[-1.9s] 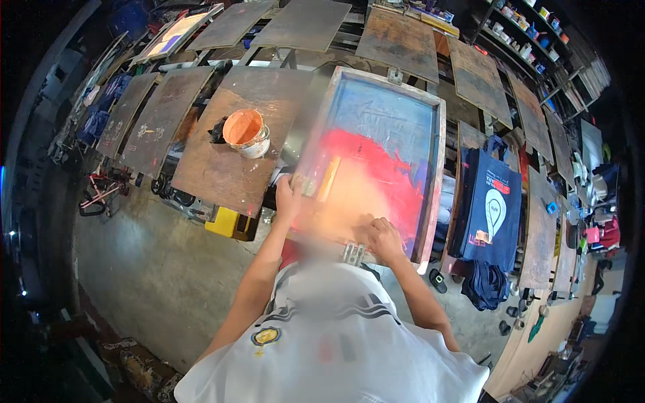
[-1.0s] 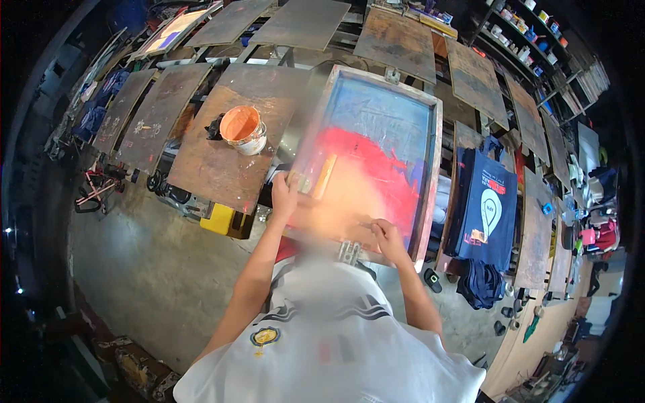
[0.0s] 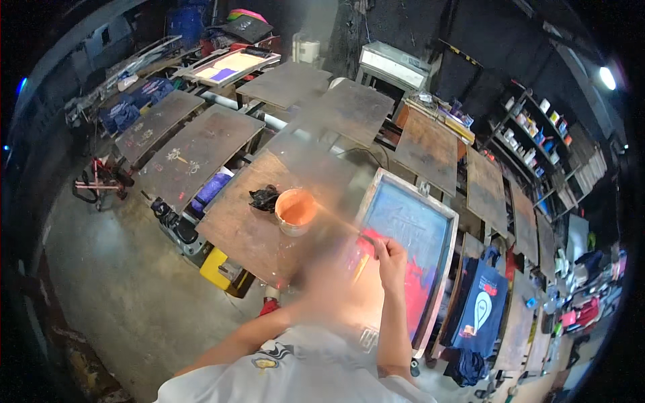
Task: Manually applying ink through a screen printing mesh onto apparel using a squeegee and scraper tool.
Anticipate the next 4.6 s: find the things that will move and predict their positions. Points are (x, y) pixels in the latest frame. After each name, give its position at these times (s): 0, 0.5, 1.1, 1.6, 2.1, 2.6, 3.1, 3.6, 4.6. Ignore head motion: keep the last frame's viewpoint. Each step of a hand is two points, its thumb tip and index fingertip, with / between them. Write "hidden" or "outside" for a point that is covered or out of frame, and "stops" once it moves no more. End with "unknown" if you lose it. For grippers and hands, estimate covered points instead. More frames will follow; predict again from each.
wooden squeegee with yellow blade: (348, 266) hidden hidden hidden hidden hidden (344, 277) (348, 275) (354, 281)
thin ink spatula with dark handle: (343, 223) (309, 198) (304, 199) (303, 199) (303, 199) (303, 199) (303, 198) (303, 196) (297, 195)
left hand: (357, 279)/(347, 267) (336, 276)/(330, 277) (340, 281)/(338, 276) (345, 287)/(349, 283) (324, 274)/(334, 271) (329, 269)/(335, 266) (327, 272)/(331, 269) (325, 276)/(330, 273) (332, 284)/(338, 286)
right hand: (377, 241)/(371, 247) (318, 191)/(327, 192) (312, 196)/(318, 200) (306, 197)/(311, 199) (305, 206)/(306, 206) (304, 200)/(306, 200) (306, 200)/(307, 198) (309, 198)/(308, 194) (309, 199)/(307, 190)

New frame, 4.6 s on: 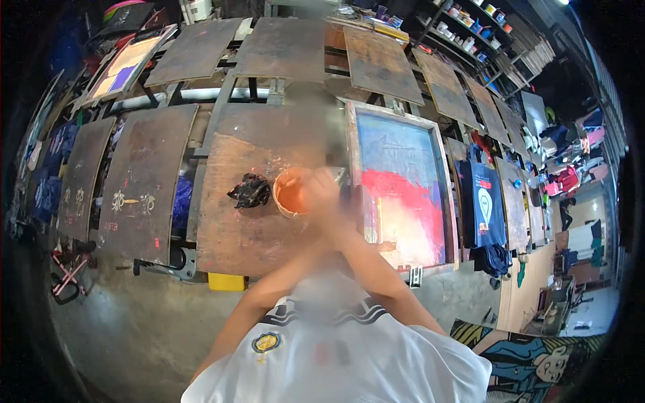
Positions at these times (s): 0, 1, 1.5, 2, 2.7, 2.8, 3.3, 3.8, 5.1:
wooden squeegee with yellow blade: (368, 224) (367, 224) (368, 224) (413, 217) (427, 227) (428, 232) (420, 223) (412, 227) (387, 268)
thin ink spatula with dark handle: (295, 180) (300, 178) (310, 188) (310, 188) (310, 188) (304, 186) (272, 179) (289, 182) (291, 178)
left hand: (349, 237)/(355, 235) (344, 234)/(346, 224) (369, 237)/(362, 227) (405, 240)/(405, 237) (362, 223)/(360, 215) (333, 201)/(329, 190) (263, 170)/(265, 167) (287, 160)/(290, 150) (372, 288)/(375, 269)
right hand: (311, 178)/(307, 171) (313, 175)/(310, 170) (363, 181)/(365, 166) (410, 224)/(401, 222) (424, 240)/(421, 228) (424, 242)/(422, 231) (415, 232)/(416, 225) (410, 238)/(414, 231) (401, 279)/(397, 265)

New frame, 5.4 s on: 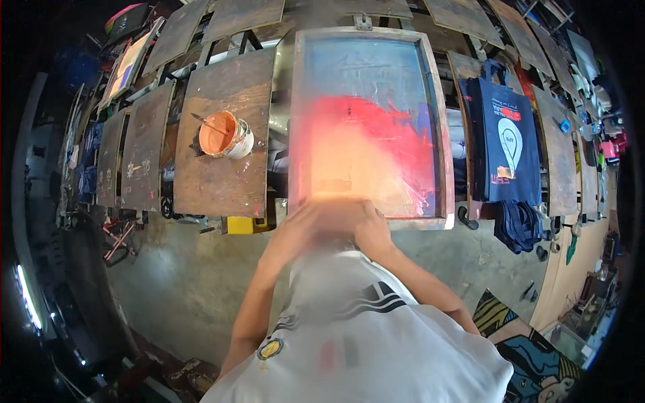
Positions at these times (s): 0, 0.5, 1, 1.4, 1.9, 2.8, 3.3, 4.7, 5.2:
left hand: (315, 232)/(318, 209) (315, 231)/(320, 209) (318, 227)/(321, 203) (316, 230)/(322, 209) (320, 225)/(322, 202) (319, 223)/(323, 200) (319, 229)/(324, 205) (319, 218)/(323, 195) (313, 215)/(323, 192)
right hand: (355, 227)/(350, 209) (357, 226)/(355, 212) (357, 220)/(353, 202) (360, 224)/(355, 205) (360, 216)/(354, 197) (357, 215)/(353, 197) (357, 219)/(352, 203) (359, 209)/(354, 196) (356, 214)/(355, 196)

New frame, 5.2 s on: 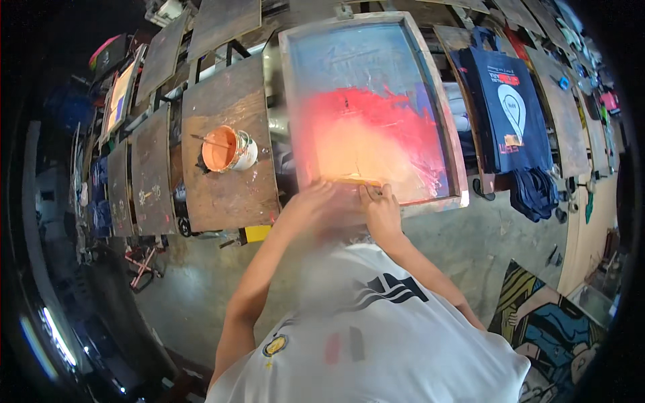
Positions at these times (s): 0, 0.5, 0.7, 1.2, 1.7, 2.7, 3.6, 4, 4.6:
wooden squeegee with yellow blade: (350, 194) (350, 195) (353, 197) (358, 194) (355, 189) (344, 181) (346, 176) (347, 180) (343, 168)
left hand: (328, 213)/(334, 189) (333, 214)/(336, 190) (342, 220)/(343, 197) (362, 224)/(352, 202) (373, 220)/(355, 201) (381, 200)/(359, 191) (382, 193)/(357, 188) (383, 197)/(359, 190) (341, 192)/(332, 176)
right hand: (370, 205)/(366, 188) (374, 202)/(369, 186) (377, 199)/(369, 185) (387, 192)/(372, 180) (383, 168)/(364, 166) (356, 150)/(340, 165) (353, 142)/(336, 162) (351, 143)/(335, 163) (372, 156)/(355, 152)

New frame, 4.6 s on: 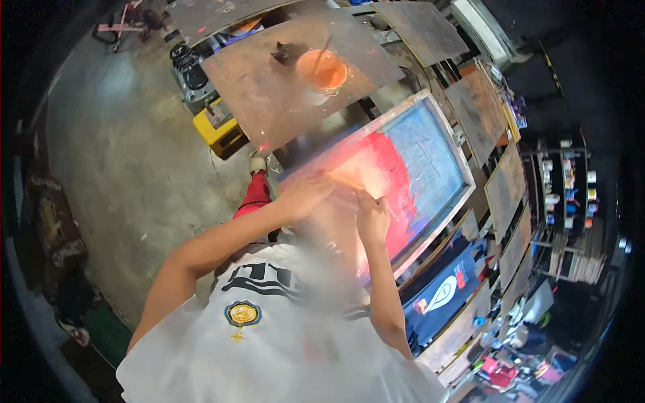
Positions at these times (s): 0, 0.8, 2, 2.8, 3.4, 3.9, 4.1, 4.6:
wooden squeegee with yellow blade: (343, 192) (326, 224) (321, 218) (325, 211) (324, 197) (326, 198) (326, 197) (329, 208)
left hand: (323, 201)/(332, 187) (295, 226)/(311, 210) (293, 211)/(313, 203) (295, 217)/(313, 208) (318, 234)/(327, 223) (316, 241)/(329, 227) (315, 234)/(327, 219) (319, 235)/(331, 219)
right hand: (363, 211)/(360, 195) (338, 238)/(343, 221) (327, 237)/(335, 225) (329, 230)/(338, 215) (344, 213)/(334, 195) (351, 202)/(337, 190) (350, 200)/(336, 187) (358, 216)/(347, 203)

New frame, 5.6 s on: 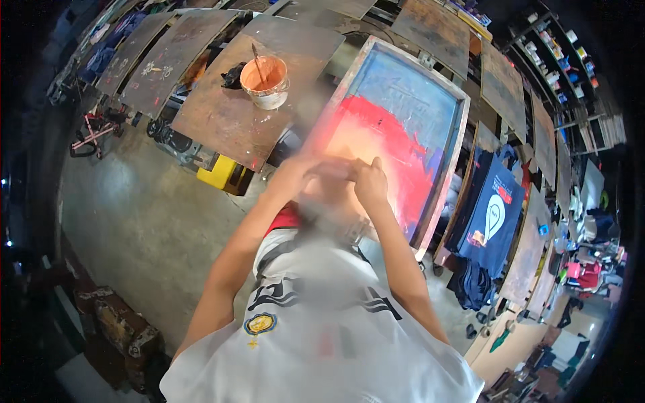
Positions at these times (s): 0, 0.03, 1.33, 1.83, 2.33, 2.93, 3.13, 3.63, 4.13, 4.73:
wooden squeegee with yellow blade: (336, 169) (335, 172) (340, 174) (336, 183) (345, 155) (342, 162) (343, 154) (338, 161) (329, 188) (335, 178)
left hand: (316, 178)/(327, 162) (317, 178)/(329, 162) (311, 178)/(321, 164) (316, 185)/(325, 168) (330, 150)/(340, 131) (324, 163)/(328, 147) (325, 153)/(331, 137) (319, 162)/(325, 145) (308, 194)/(316, 175) (314, 180)/(320, 161)
right hand: (362, 180)/(356, 169) (362, 181)/(355, 170) (359, 191)/(358, 175) (352, 205)/(359, 197) (359, 177)/(370, 164) (355, 180)/(366, 168) (357, 172)/(368, 164) (352, 177)/(363, 168) (345, 206)/(352, 192) (351, 195)/(359, 179)

